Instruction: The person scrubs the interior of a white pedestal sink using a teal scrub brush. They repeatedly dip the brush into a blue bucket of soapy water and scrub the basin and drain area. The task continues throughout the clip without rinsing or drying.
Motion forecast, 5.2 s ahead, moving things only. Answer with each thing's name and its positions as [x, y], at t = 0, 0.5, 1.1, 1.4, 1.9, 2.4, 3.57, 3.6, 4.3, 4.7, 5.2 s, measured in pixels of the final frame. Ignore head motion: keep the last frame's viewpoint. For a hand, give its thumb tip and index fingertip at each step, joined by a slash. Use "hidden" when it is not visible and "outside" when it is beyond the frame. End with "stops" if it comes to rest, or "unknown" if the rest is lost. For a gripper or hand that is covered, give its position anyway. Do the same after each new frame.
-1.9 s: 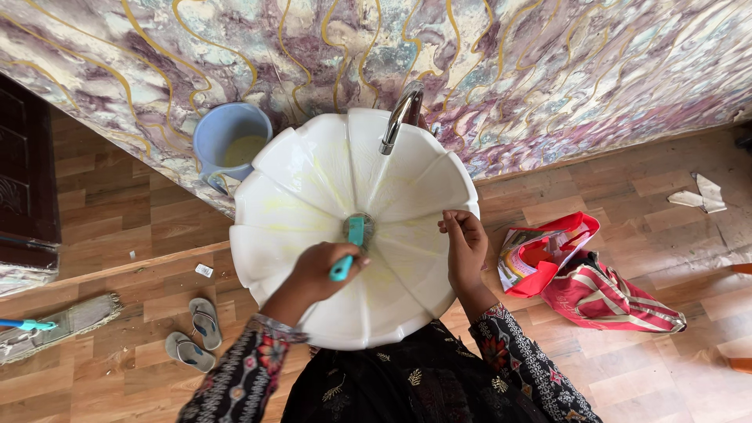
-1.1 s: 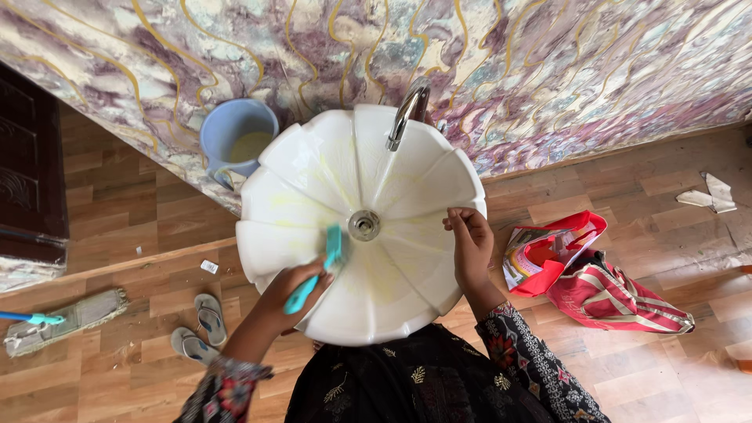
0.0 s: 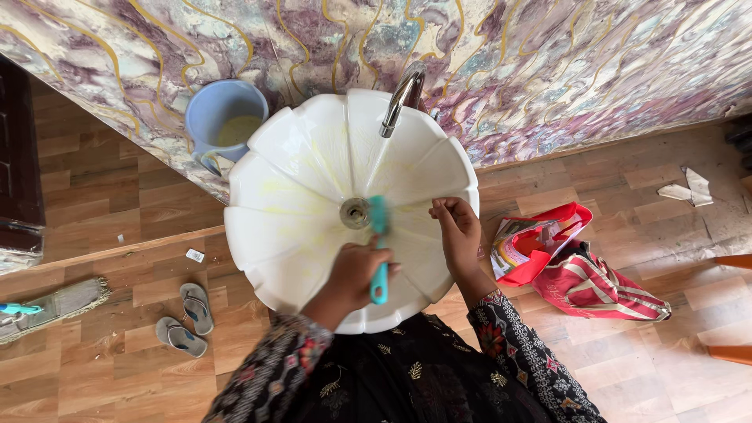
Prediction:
teal scrub brush: [378, 248] [275, 234] [205, 133] [211, 132] [218, 131] [191, 149] [320, 219] [322, 210] [342, 230] [330, 163] [362, 163]
left hand: [400, 275]/[389, 276] [286, 238]/[289, 234] [222, 128]/[217, 128] [228, 130]/[221, 130] [232, 124]/[224, 126] [187, 151]/[192, 152] [336, 253]/[334, 244] [334, 241]/[330, 231] [359, 255]/[349, 252] [348, 197]/[342, 194] [370, 198]/[366, 192]

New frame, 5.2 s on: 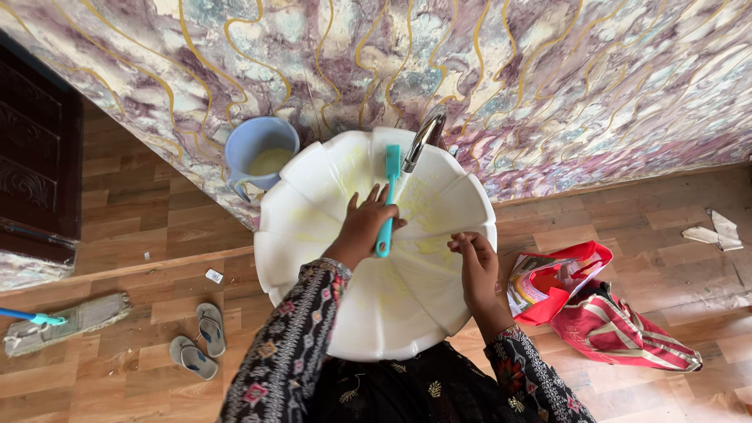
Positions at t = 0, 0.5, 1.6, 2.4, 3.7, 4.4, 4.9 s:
teal scrub brush: [389, 200] [405, 207] [413, 272] [351, 225] [233, 169] [260, 157] [221, 169]
left hand: [395, 234]/[392, 228] [407, 243]/[403, 241] [409, 298]/[410, 295] [352, 253]/[360, 239] [246, 164]/[250, 162] [275, 154]/[263, 159] [218, 180]/[219, 171]
right hand: [463, 239]/[456, 239] [469, 235]/[460, 236] [481, 236]/[474, 238] [468, 233]/[460, 237] [460, 238]/[453, 239] stops

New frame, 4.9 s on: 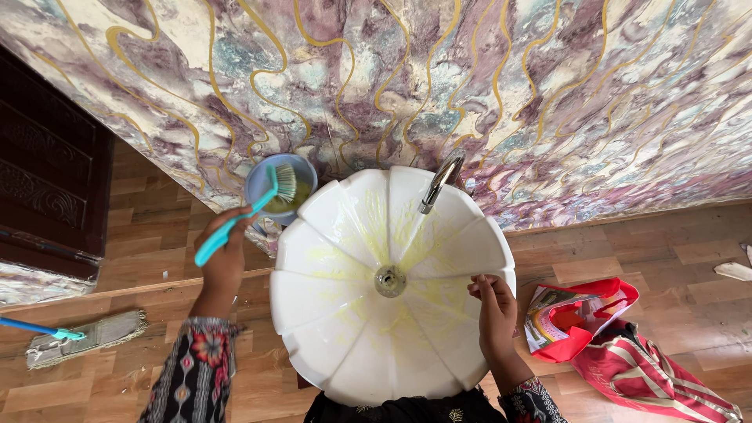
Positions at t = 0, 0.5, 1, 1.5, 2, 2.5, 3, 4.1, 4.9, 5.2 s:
teal scrub brush: [251, 210] [340, 261] [374, 300] [434, 339] [458, 339] [448, 357] [435, 337] [416, 324] [438, 361] [420, 338]
left hand: [249, 221]/[249, 212] [353, 281]/[344, 278] [378, 310]/[376, 307] [441, 352]/[442, 348] [466, 352]/[460, 341] [451, 376]/[450, 376] [446, 360]/[443, 358] [363, 350]/[333, 325] [388, 377]/[372, 325] [376, 389]/[371, 332]
right hand: [484, 280]/[475, 281] [482, 278]/[474, 281] [481, 280]/[475, 285] [483, 280]/[475, 283] [480, 275]/[472, 279] [465, 275]/[460, 280] [464, 282]/[460, 284] [422, 349]/[408, 338] [457, 375]/[446, 375] [435, 363]/[422, 352]

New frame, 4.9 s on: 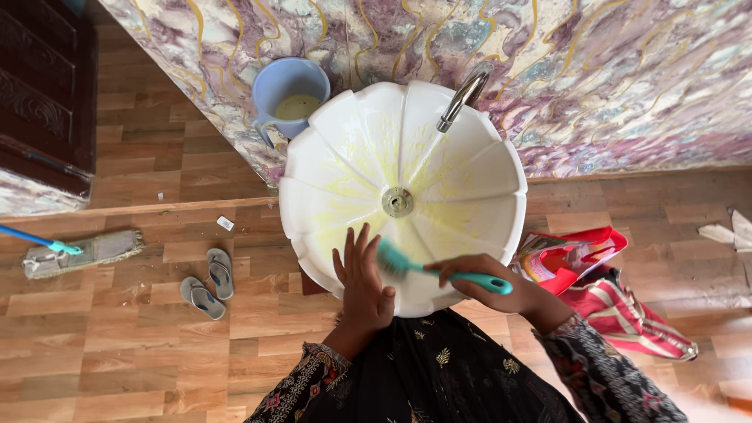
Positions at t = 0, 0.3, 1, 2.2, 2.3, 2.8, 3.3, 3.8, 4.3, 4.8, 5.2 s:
teal scrub brush: [438, 273] [421, 251] [452, 245] [421, 220] [394, 211] [417, 210] [434, 227] [384, 267] [380, 240] [396, 227] [367, 202]
left hand: [390, 282]/[374, 236] [378, 292]/[373, 243] [397, 285]/[353, 247] [408, 269]/[357, 240] [408, 268]/[355, 240] [408, 268]/[359, 245] [402, 260]/[362, 245] [385, 280]/[381, 284] [383, 291]/[380, 297] [390, 285]/[382, 294] [395, 284]/[388, 291]
right hand: [456, 286]/[445, 286] [435, 275]/[422, 265] [467, 257]/[445, 245] [432, 244]/[423, 232] [415, 235]/[396, 209] [428, 222]/[411, 214] [447, 257]/[442, 242] [401, 291]/[392, 286] [385, 283]/[386, 260] [407, 272]/[412, 249] [400, 243]/[391, 223]

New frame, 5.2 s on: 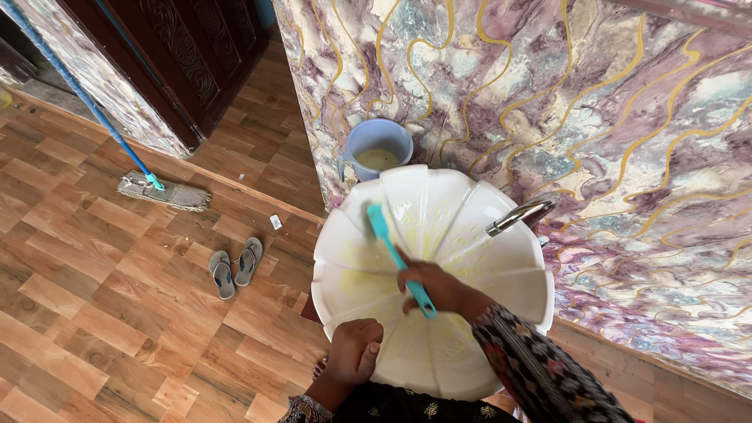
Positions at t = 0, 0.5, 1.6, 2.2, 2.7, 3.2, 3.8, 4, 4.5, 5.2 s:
teal scrub brush: [397, 260] [385, 260] [419, 260] [386, 147] [395, 144] [457, 203] [433, 288] [415, 257] [467, 314] [429, 301]
left hand: [380, 341]/[371, 347] [381, 342]/[372, 345] [385, 347]/[373, 345] [403, 362]/[380, 361] [399, 355]/[378, 362] [399, 345]/[380, 353] [400, 341]/[381, 350] [398, 339]/[380, 348] [397, 335]/[379, 345] [398, 329]/[382, 342]
right hand: [406, 312]/[407, 289] [393, 313]/[393, 288] [430, 250]/[430, 263] [380, 153]/[379, 154] [392, 123]/[391, 141] [473, 203]/[465, 208] [432, 327]/[438, 305] [399, 305]/[408, 286] [455, 355]/[466, 336] [417, 341]/[430, 323]

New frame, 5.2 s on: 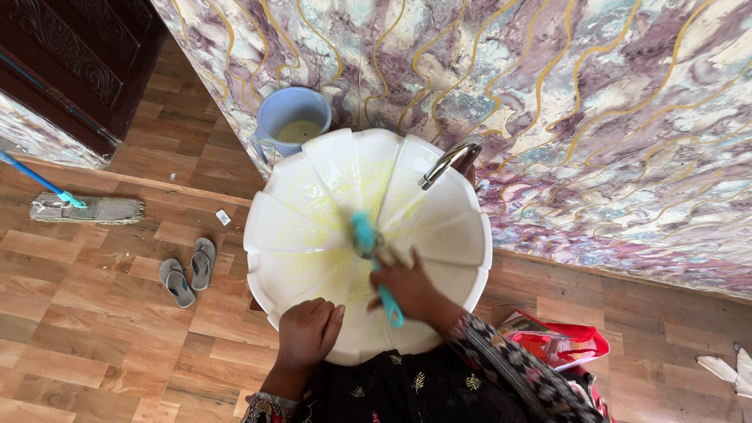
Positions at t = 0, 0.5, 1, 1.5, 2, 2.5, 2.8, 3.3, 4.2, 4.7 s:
teal scrub brush: [377, 268] [418, 259] [435, 252] [455, 323] [445, 325] [393, 264] [347, 300] [368, 284] [343, 232] [402, 242]
left hand: [342, 306]/[329, 322] [343, 304]/[329, 322] [342, 300]/[329, 321] [352, 307]/[331, 322] [347, 307]/[331, 322] [337, 311]/[324, 324] [334, 313]/[325, 324] [336, 307]/[326, 320] [332, 316]/[322, 328] [329, 314]/[320, 329]
right hand: [371, 310]/[382, 289] [399, 291]/[414, 273] [422, 290]/[435, 274] [459, 353]/[451, 331] [451, 339]/[439, 324] [387, 289]/[393, 282] [357, 325]/[361, 312] [378, 325]/[386, 306] [351, 276]/[359, 255] [400, 280]/[408, 262]

